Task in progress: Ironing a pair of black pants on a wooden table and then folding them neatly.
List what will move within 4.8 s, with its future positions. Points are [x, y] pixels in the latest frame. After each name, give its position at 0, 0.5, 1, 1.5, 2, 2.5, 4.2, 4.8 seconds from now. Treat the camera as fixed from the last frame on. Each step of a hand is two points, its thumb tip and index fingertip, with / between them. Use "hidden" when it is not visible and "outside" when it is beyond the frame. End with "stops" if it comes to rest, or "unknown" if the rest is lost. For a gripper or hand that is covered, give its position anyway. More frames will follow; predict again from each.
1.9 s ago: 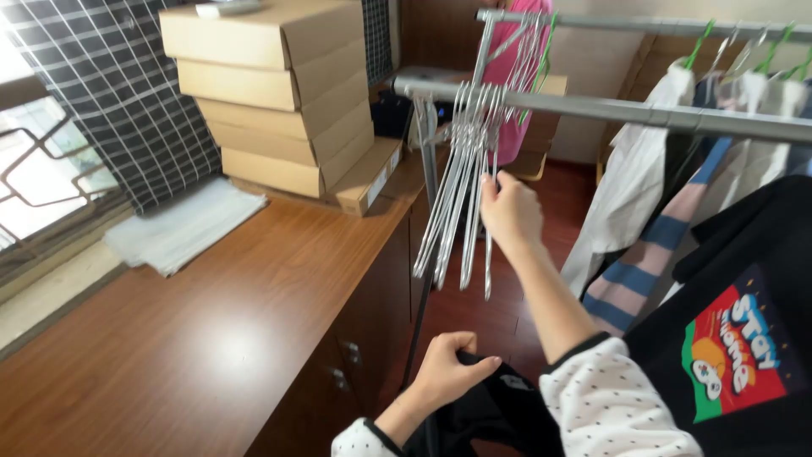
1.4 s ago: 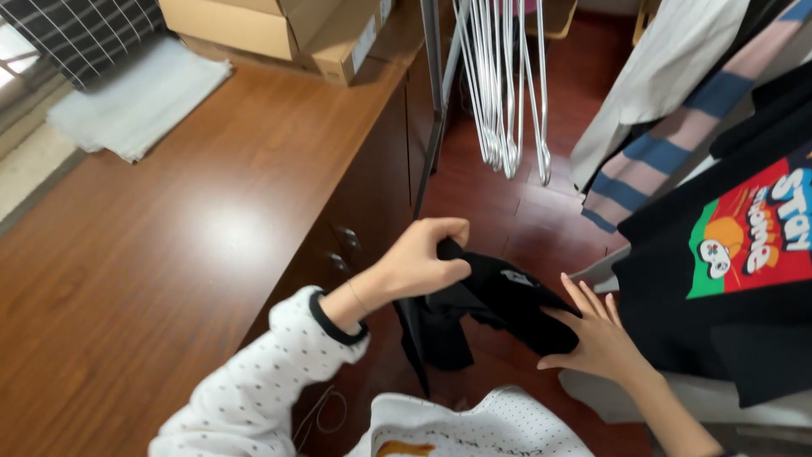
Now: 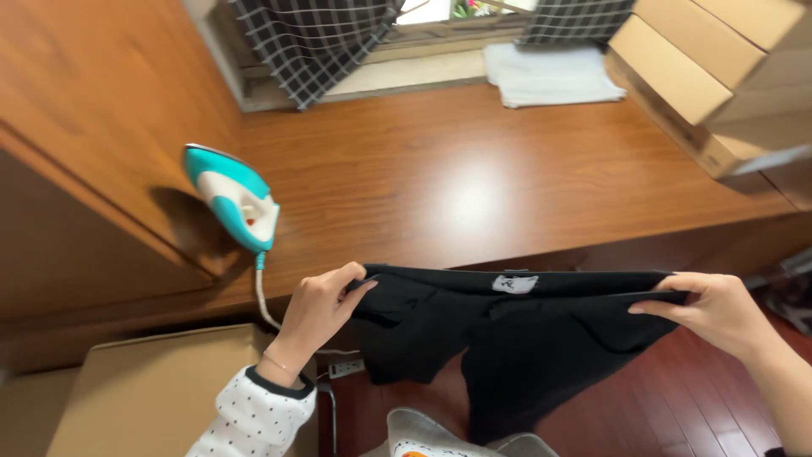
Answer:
black pants: [507, 333] [439, 317] [467, 302] [478, 263] [483, 263] [473, 303] [454, 237] [459, 221]
left hand: [373, 285]/[356, 287] [322, 267]/[314, 264] [294, 211]/[289, 149] [491, 266]/[492, 255] [497, 284]/[511, 248] [510, 273]/[487, 225] [215, 206]/[194, 250] [266, 230]/[255, 247]
right hand: [635, 313]/[645, 308] [613, 301]/[615, 291] [721, 265]/[768, 212] [520, 265]/[526, 259] [516, 266]/[519, 253] [549, 259]/[546, 237] unknown

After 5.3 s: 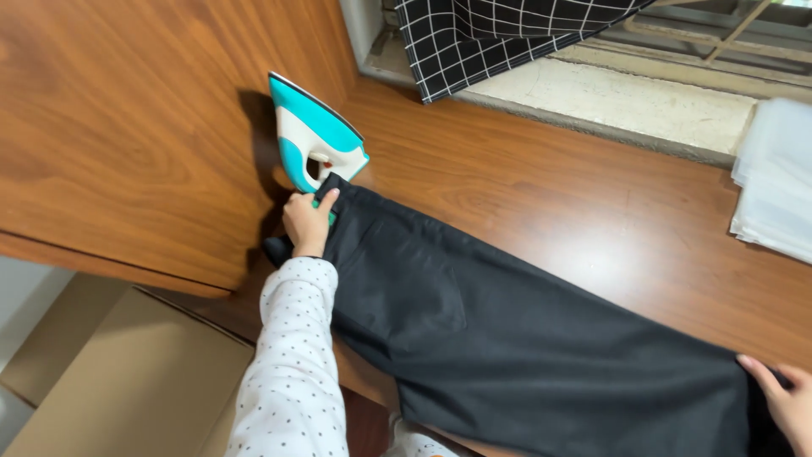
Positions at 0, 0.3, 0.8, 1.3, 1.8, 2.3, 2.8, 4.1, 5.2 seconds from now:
black pants: [533, 349] [533, 351] [532, 363] [541, 368] [566, 370] [574, 366] [584, 361] [556, 398] [584, 401]
left hand: [335, 190]/[317, 202] [295, 210]/[274, 233] [462, 298]/[451, 256] [582, 339]/[589, 307] [583, 342]/[589, 309] [585, 343]/[592, 310] [581, 340]/[591, 307] [485, 282]/[474, 279] [565, 352]/[570, 300]
right hand: [742, 356]/[767, 395] [716, 331]/[776, 353] outside outside outside outside outside outside [773, 368]/[806, 362]

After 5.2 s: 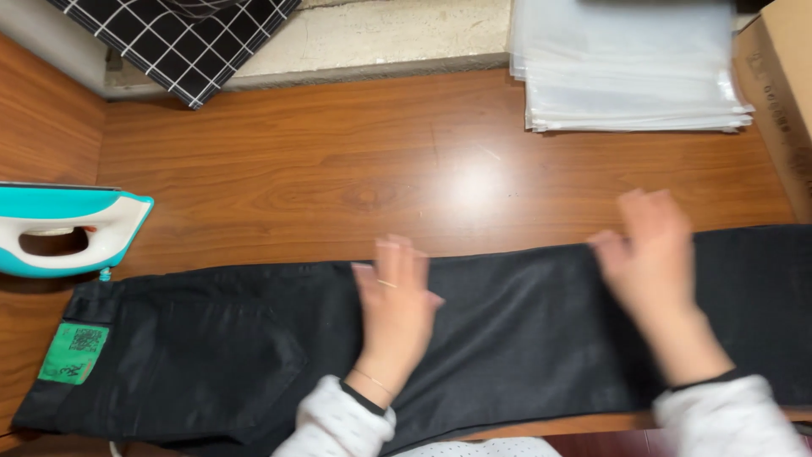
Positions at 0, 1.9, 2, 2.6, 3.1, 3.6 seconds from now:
black pants: [463, 343] [422, 335] [425, 328] [436, 326] stops
left hand: [437, 303]/[418, 254] [84, 310]/[76, 320] [66, 305]/[61, 312] [321, 363]/[297, 322] [379, 374]/[353, 313] [418, 438]/[421, 354]

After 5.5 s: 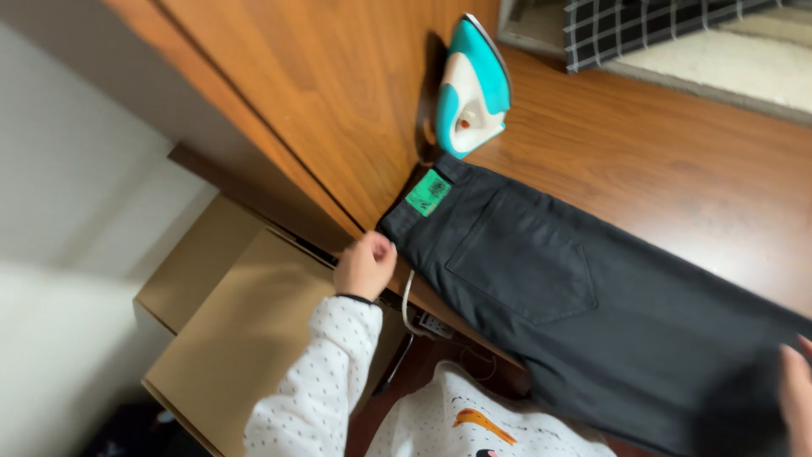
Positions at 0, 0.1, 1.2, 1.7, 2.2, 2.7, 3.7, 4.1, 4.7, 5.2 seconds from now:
teal and white iron: [472, 91] [472, 91] [568, 96] [461, 238] [597, 283] [743, 354] outside outside outside outside
left hand: [392, 249]/[391, 252] [399, 277]/[390, 277] [395, 305]/[402, 321] [427, 213]/[427, 190] [462, 233]/[450, 207] [614, 268]/[601, 226] [589, 259]/[592, 222] outside outside outside

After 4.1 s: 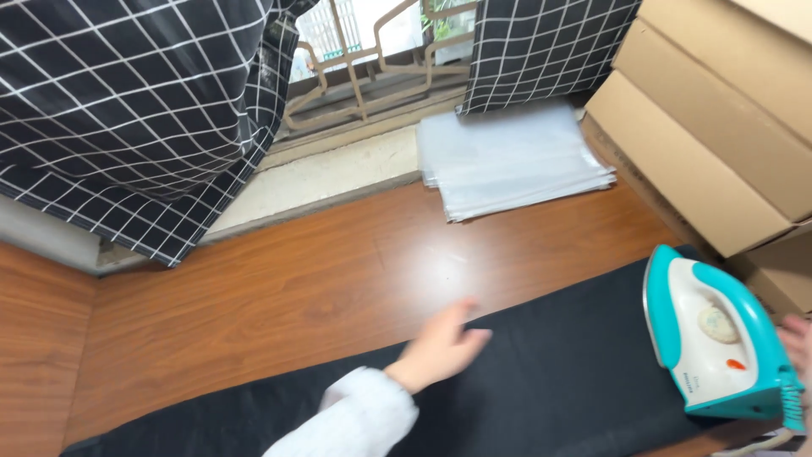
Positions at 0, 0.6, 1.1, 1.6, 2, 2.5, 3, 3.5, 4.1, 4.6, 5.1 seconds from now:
teal and white iron: [713, 332] [697, 340] [558, 363] [330, 448] outside outside outside outside outside [746, 410] [769, 398]
left hand: [479, 335]/[474, 303] [767, 348]/[767, 362] [601, 377]/[603, 380] outside/[363, 447] outside outside outside outside [304, 435]/[285, 401] [302, 434]/[286, 400] [574, 391]/[572, 356]

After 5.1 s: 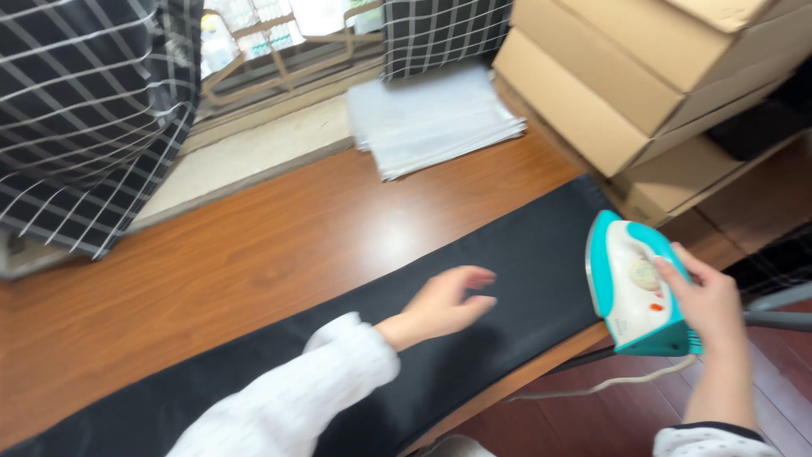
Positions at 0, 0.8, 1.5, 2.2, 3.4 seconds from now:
teal and white iron: [641, 287] [598, 307] [314, 452] outside [795, 245]
left hand: [487, 302]/[487, 278] [635, 298]/[625, 298] [341, 453]/[347, 441] outside [434, 341]/[428, 319]
right hand: [661, 263]/[674, 248] [636, 282]/[626, 275] [473, 326]/[484, 301] [497, 296]/[511, 287] [790, 283]/outside

